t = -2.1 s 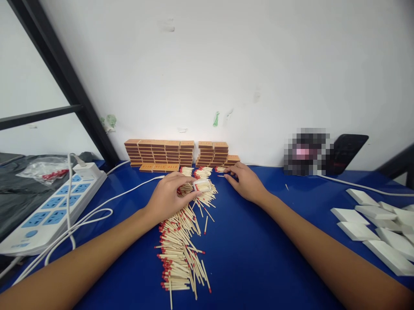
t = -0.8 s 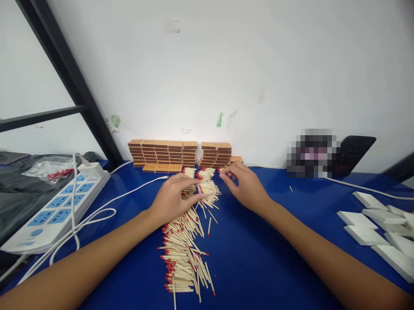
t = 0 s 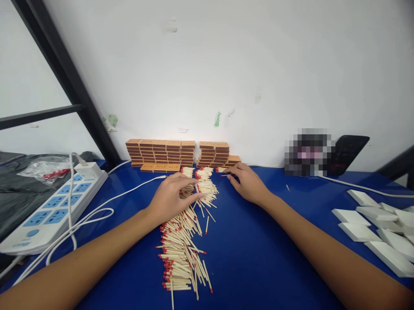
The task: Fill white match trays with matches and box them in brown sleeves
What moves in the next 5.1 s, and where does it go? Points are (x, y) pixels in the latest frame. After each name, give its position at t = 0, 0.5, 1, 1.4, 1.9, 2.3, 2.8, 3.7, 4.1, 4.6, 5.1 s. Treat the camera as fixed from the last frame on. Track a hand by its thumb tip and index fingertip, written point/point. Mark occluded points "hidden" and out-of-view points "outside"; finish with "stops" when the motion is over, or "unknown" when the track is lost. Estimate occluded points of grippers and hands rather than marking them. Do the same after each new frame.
right hand: (229, 175)/(223, 173) (228, 176)/(229, 178) (212, 185)/(213, 187) (221, 174)/(221, 176) (227, 176)/(225, 176) (227, 177)/(228, 178) (228, 177)/(229, 181) (210, 189)/(210, 192) (225, 175)/(224, 178) (228, 178)/(229, 180) (217, 180)/(217, 182)

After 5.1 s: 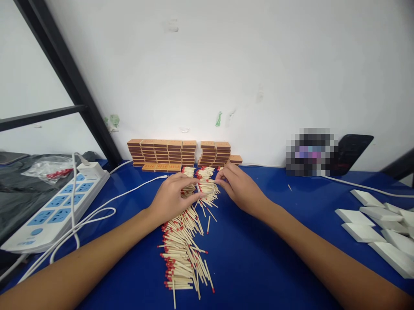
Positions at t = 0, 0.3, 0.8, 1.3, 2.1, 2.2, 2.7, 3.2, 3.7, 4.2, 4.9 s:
red-tipped match: hidden hidden hidden hidden (223, 178) (223, 180) (207, 182) hidden hidden hidden hidden
right hand: (218, 179)/(218, 182) (218, 177)/(217, 179) (214, 184)/(214, 186) (225, 174)/(223, 174) (226, 178)/(225, 179) (226, 178)/(226, 180) (213, 184)/(212, 186) (227, 172)/(222, 172) (228, 176)/(226, 176) (229, 176)/(224, 175) (228, 177)/(230, 180)

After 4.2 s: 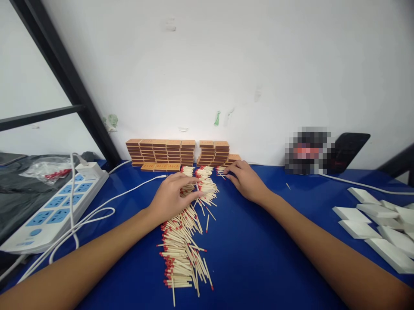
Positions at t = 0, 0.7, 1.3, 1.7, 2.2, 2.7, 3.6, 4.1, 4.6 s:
right hand: (228, 175)/(223, 174) (227, 176)/(229, 179) (210, 184)/(210, 186) (212, 184)/(211, 185) (229, 175)/(229, 174) (225, 174)/(224, 174) (213, 182)/(214, 184) (210, 187)/(210, 189) (208, 188)/(208, 190)

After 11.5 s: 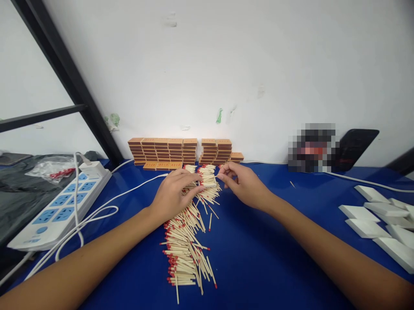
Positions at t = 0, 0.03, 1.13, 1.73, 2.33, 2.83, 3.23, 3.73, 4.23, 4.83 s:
right hand: (219, 174)/(221, 178) (219, 174)/(221, 177) (215, 177)/(215, 174) (210, 181)/(211, 178) (209, 186)/(210, 179) (210, 182)/(210, 179) (209, 181)/(211, 182) (209, 182)/(211, 180) (209, 181)/(211, 186) (210, 182)/(211, 185)

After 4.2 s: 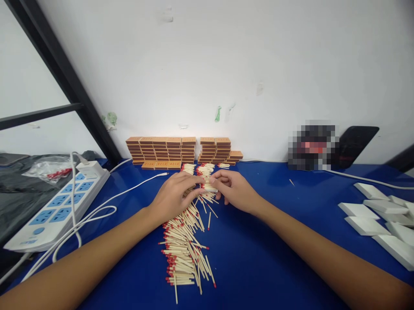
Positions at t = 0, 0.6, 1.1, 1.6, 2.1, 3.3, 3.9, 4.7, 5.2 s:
white match tray: (208, 184) (208, 185) (209, 183) (207, 180) (203, 173) (201, 172) (201, 181) hidden hidden
brown matchbox sleeve: (236, 154) (236, 154) (236, 154) (236, 154) (247, 150) (215, 165) (208, 172) (201, 177) (160, 159)
left hand: (205, 193)/(208, 182) (205, 194)/(208, 182) (204, 191)/(207, 174) (204, 189)/(203, 176) (201, 183)/(196, 171) (200, 180)/(196, 168) (206, 197)/(199, 171) (200, 186)/(199, 172) (156, 164)/(156, 156)
right hand: (208, 180)/(210, 185) (209, 181)/(210, 184) (214, 170)/(216, 179) (241, 151)/(245, 157) (252, 151)/(252, 155) (220, 163)/(221, 157) (210, 173)/(201, 164) (210, 178)/(204, 165) (222, 168)/(219, 169)

